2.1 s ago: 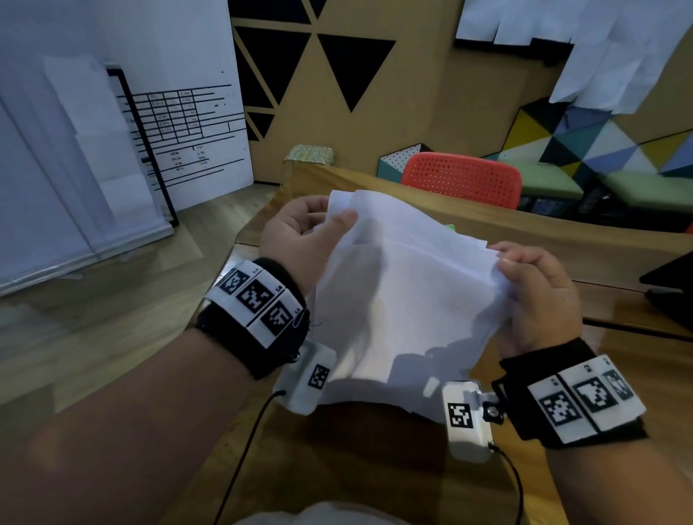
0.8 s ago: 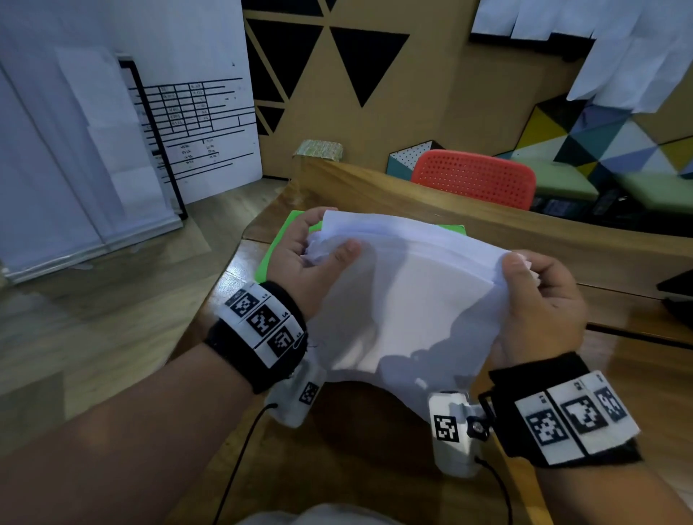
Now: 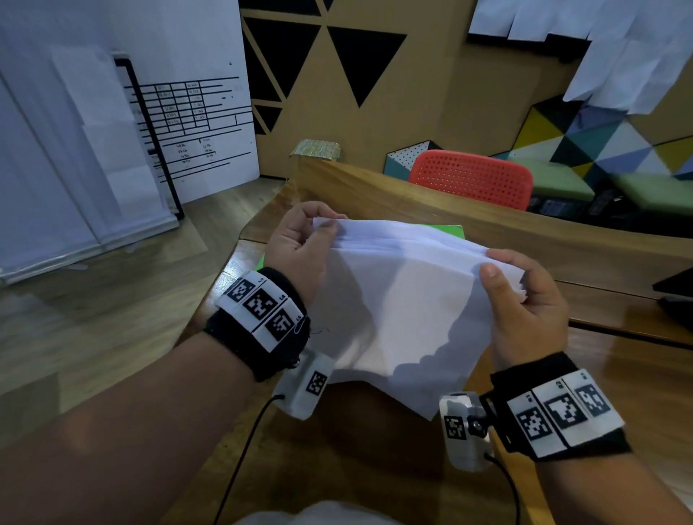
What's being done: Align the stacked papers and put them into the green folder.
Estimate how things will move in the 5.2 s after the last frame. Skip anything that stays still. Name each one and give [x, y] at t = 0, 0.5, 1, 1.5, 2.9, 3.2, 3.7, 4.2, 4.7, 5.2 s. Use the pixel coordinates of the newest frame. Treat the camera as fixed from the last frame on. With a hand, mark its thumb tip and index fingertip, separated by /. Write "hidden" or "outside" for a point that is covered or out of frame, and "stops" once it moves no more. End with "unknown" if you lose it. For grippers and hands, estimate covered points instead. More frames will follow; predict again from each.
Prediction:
stack of white papers: [401, 311] [402, 307] [400, 310] [397, 315] [399, 321] [398, 313] [398, 323] [395, 307] [417, 327] [383, 326]
left hand: [331, 226]/[339, 222] [343, 224]/[343, 206] [375, 269]/[336, 233] [346, 238]/[346, 236] [326, 236]/[336, 237] [375, 270]/[363, 266] [359, 281]/[348, 287] [377, 271]/[363, 286] [327, 340]/[323, 318] [328, 299]/[322, 292]
right hand: [490, 263]/[488, 257] [488, 257]/[482, 242] [451, 277]/[467, 261] [482, 249]/[488, 250] [493, 250]/[485, 254] [439, 265]/[460, 259] [452, 273]/[469, 277] [454, 251]/[503, 185] [502, 275]/[508, 270] [457, 319]/[468, 322]

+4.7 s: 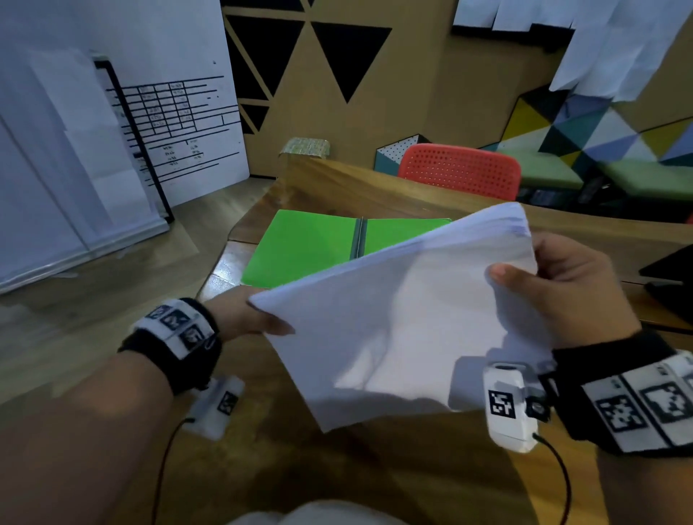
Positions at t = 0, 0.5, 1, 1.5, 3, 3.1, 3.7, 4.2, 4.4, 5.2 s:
stack of white papers: [403, 323] [371, 323] [373, 327] [373, 329] [368, 327] [369, 326] [369, 337] [373, 320] [374, 317] [368, 311]
left hand: [313, 340]/[310, 317] [315, 298]/[308, 291] [299, 280]/[306, 280] [289, 276]/[293, 273] [286, 278]/[290, 272] [286, 263]/[290, 271] [313, 307]/[294, 296] [387, 282]/[376, 286] [359, 271]/[341, 276] [314, 265]/[318, 236]
right hand: [484, 268]/[489, 262] [445, 313]/[455, 315] [472, 288]/[473, 295] [467, 287]/[477, 286] [469, 289]/[467, 292] [463, 288]/[461, 292] [440, 332]/[443, 308] [388, 278]/[395, 274] [434, 299]/[443, 294] [444, 265]/[439, 236]

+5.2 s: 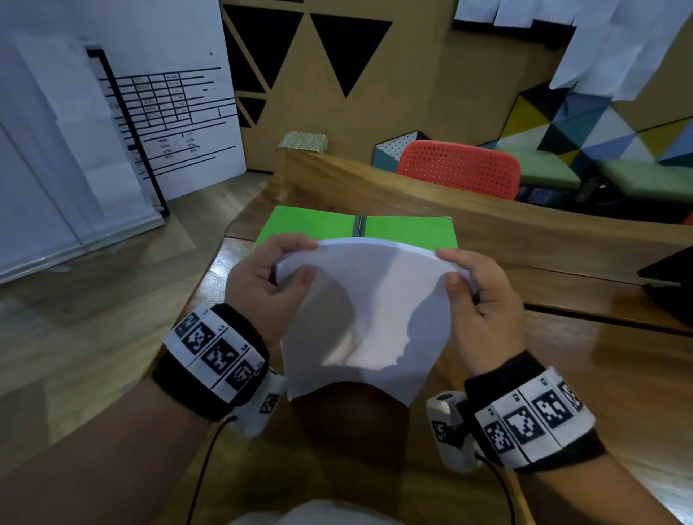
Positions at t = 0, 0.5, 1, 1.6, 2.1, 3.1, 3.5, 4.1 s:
stack of white papers: [370, 314] [375, 306] [381, 314] [378, 321] [384, 305] [375, 309] [371, 319] [381, 318]
left hand: [315, 266]/[320, 236] [323, 260]/[325, 257] [324, 231]/[334, 233] [333, 281]/[330, 279] [354, 262]/[338, 267] [318, 279]/[310, 277] [304, 276]/[303, 276] [322, 302]/[309, 303]
right hand: [448, 267]/[446, 238] [425, 276]/[436, 267] [459, 246]/[465, 258] [417, 301]/[424, 281] [397, 273]/[502, 189] [448, 302]/[461, 304] [460, 296]/[459, 304] [442, 311]/[459, 303]

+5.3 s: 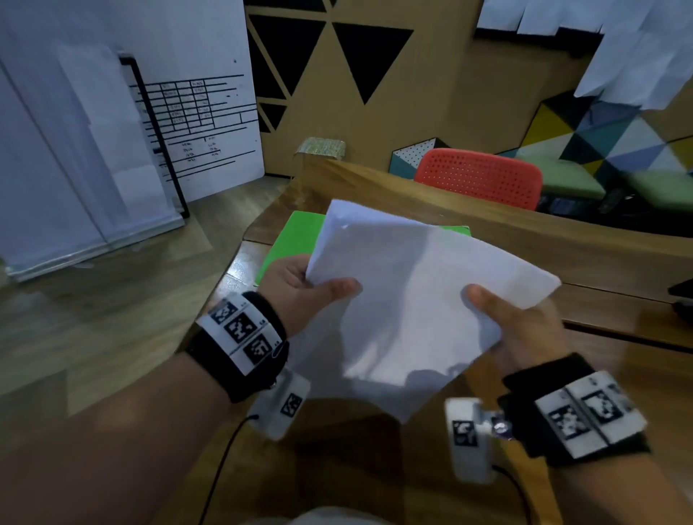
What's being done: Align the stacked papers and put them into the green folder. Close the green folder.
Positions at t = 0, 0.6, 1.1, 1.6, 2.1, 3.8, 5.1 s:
stack of white papers: [403, 305] [398, 322] [401, 319] [398, 314] [399, 311] [426, 253] [397, 413]
green folder: [301, 238] [301, 238] [301, 238] [301, 238] [301, 238] [341, 238] [337, 392]
left hand: [355, 281]/[349, 280] [365, 266]/[359, 240] [361, 277]/[358, 285] [359, 282]/[354, 289] [357, 289]/[347, 305] [299, 221]/[288, 209] [331, 319]/[352, 272]
right hand: [467, 288]/[473, 266] [456, 279]/[480, 265] [453, 285]/[478, 286] [434, 305]/[450, 287] [431, 313]/[446, 294] [447, 258]/[448, 252] [439, 429]/[446, 425]

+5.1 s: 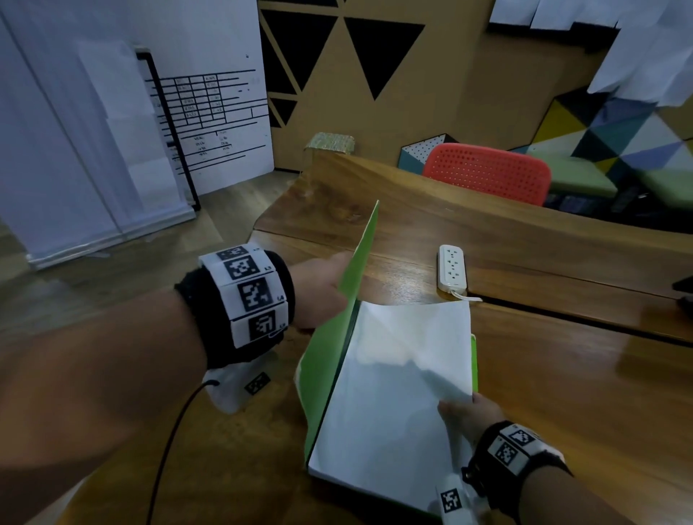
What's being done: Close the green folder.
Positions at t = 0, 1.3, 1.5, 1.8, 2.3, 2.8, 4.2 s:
stack of white papers: [398, 395] [395, 400] [394, 401] [406, 409] hidden hidden hidden
green folder: [341, 363] [355, 356] [359, 356] [376, 375] [412, 397] [408, 398] [395, 351]
left hand: [337, 297]/[358, 256] [368, 309]/[386, 266] [369, 311]/[387, 266] [402, 327]/[414, 278] [398, 380]/[389, 354] [336, 384]/[332, 371] [335, 397]/[321, 362]
right hand: [438, 410]/[446, 407] [429, 410]/[434, 398] [430, 408]/[438, 399] [442, 392]/[467, 400] [475, 451]/[485, 447] [462, 454]/[468, 464] [449, 435]/[448, 415]

